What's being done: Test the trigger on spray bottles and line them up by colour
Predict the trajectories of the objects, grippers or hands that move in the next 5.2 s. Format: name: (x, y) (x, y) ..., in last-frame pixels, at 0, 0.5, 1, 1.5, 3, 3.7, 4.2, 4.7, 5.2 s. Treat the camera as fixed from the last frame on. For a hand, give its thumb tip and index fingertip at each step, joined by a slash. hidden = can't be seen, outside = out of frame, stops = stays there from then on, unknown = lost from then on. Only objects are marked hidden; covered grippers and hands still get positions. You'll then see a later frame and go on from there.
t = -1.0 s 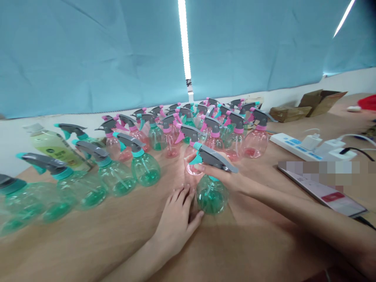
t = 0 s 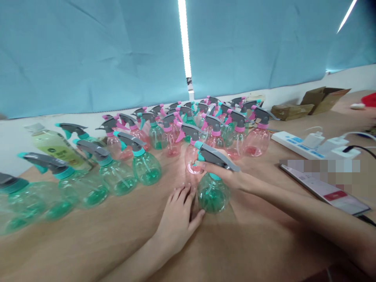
green spray bottle: (213, 185) (213, 184) (213, 184) (212, 184) (212, 185) (214, 186) (199, 180) (173, 162) (169, 156)
left hand: (202, 211)/(197, 193) (202, 211)/(197, 193) (202, 211)/(196, 194) (202, 211)/(197, 195) (201, 211)/(197, 193) (202, 211)/(196, 192) (187, 215)/(184, 199) (168, 214)/(167, 200) (167, 213)/(168, 200)
right hand: (199, 164)/(211, 167) (198, 164)/(210, 167) (197, 168)/(210, 167) (198, 168)/(204, 166) (195, 164)/(211, 166) (202, 179)/(204, 168) (194, 189)/(195, 169) (164, 166)/(173, 148) (166, 163)/(172, 144)

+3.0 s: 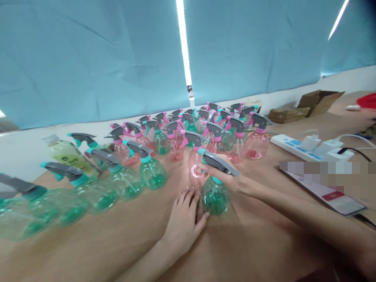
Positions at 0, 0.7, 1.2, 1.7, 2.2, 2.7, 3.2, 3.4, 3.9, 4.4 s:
green spray bottle: (216, 188) (217, 188) (203, 183) (178, 166) (174, 161) stops
pale pink spray bottle: (197, 159) (197, 159) (197, 159) (197, 159) (197, 159) (197, 156) (208, 175) (217, 192) (237, 197) (230, 182)
left hand: (206, 212)/(201, 196) (207, 212)/(201, 194) (192, 217)/(189, 202) (174, 216)/(173, 203) (174, 215)/(174, 203) (175, 215)/(176, 203) (200, 205)/(189, 182) (222, 207)/(205, 176) (245, 215)/(229, 180) (215, 209)/(206, 182)
right hand: (200, 169)/(214, 170) (206, 183)/(208, 172) (199, 191)/(200, 173) (169, 170)/(178, 153) (172, 168)/(177, 150) (192, 162)/(201, 144) (204, 182)/(209, 163) (212, 204)/(217, 179) (220, 179)/(215, 168) (213, 162)/(215, 165)

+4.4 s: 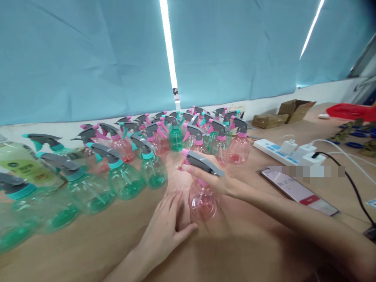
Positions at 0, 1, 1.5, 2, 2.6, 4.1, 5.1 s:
pale pink spray bottle: (203, 193) (201, 178) (188, 184) stops
left hand: (193, 223)/(186, 192) (191, 218)/(187, 198) (191, 219)/(188, 199) stops
right hand: (185, 170)/(190, 174) (186, 170)/(183, 166) (186, 171)/(178, 160) (186, 170)/(182, 170) (185, 170)/(184, 170) (186, 171)/(181, 167) (187, 171)/(183, 165)

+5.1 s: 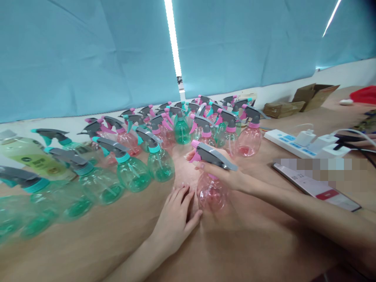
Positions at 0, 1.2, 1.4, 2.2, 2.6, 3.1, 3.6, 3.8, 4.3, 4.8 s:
right hand: (196, 165)/(192, 158) (196, 164)/(200, 166) (195, 164)/(198, 166) (195, 168)/(195, 163) (196, 166)/(191, 159) (195, 167)/(195, 163) (196, 165)/(202, 166) (195, 165)/(206, 167) (195, 167)/(199, 165) (196, 167)/(193, 161)

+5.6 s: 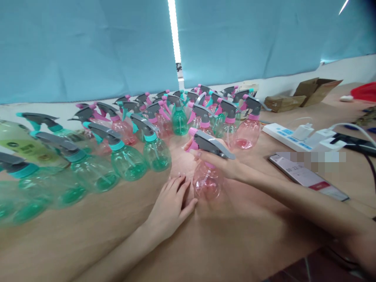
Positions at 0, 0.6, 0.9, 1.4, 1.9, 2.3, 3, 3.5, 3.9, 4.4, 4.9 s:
pale pink spray bottle: (208, 174) (207, 175) (207, 175) (207, 175) (204, 170) (186, 153) (180, 143) stops
pink spray bottle: (205, 130) (205, 130) (205, 130) (205, 130) (205, 130) (205, 130) (205, 130) (201, 135) (210, 145) (223, 167) (213, 171)
left hand: (196, 199)/(191, 183) (197, 198)/(193, 183) (197, 198)/(193, 183) (196, 198)/(192, 182) (192, 198)/(190, 183) (189, 198)/(188, 185) stops
right hand: (192, 153)/(195, 153) (189, 151)/(208, 155) (190, 151)/(197, 154) (190, 160)/(202, 162) (206, 179)/(208, 157) (185, 157)/(188, 142) (204, 137)/(203, 131) (196, 137)/(204, 121) (203, 149)/(212, 140) (215, 154)/(214, 136) (201, 147)/(202, 149)

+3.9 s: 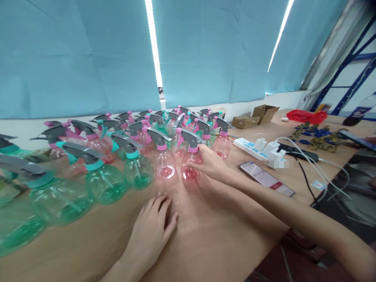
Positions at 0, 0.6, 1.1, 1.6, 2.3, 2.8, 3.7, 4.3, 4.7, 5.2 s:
pink spray bottle: (192, 161) (203, 179) (192, 183) (181, 194) (178, 193) (171, 189) (168, 188) (170, 187) stops
right hand: (186, 164)/(193, 155) (195, 168)/(194, 152) (184, 162)/(184, 164) (174, 170)/(177, 180) (171, 169)/(169, 173) (169, 171)/(168, 170) (166, 168)/(179, 171) (169, 167)/(180, 172) (168, 166)/(181, 172) (168, 170)/(169, 171)

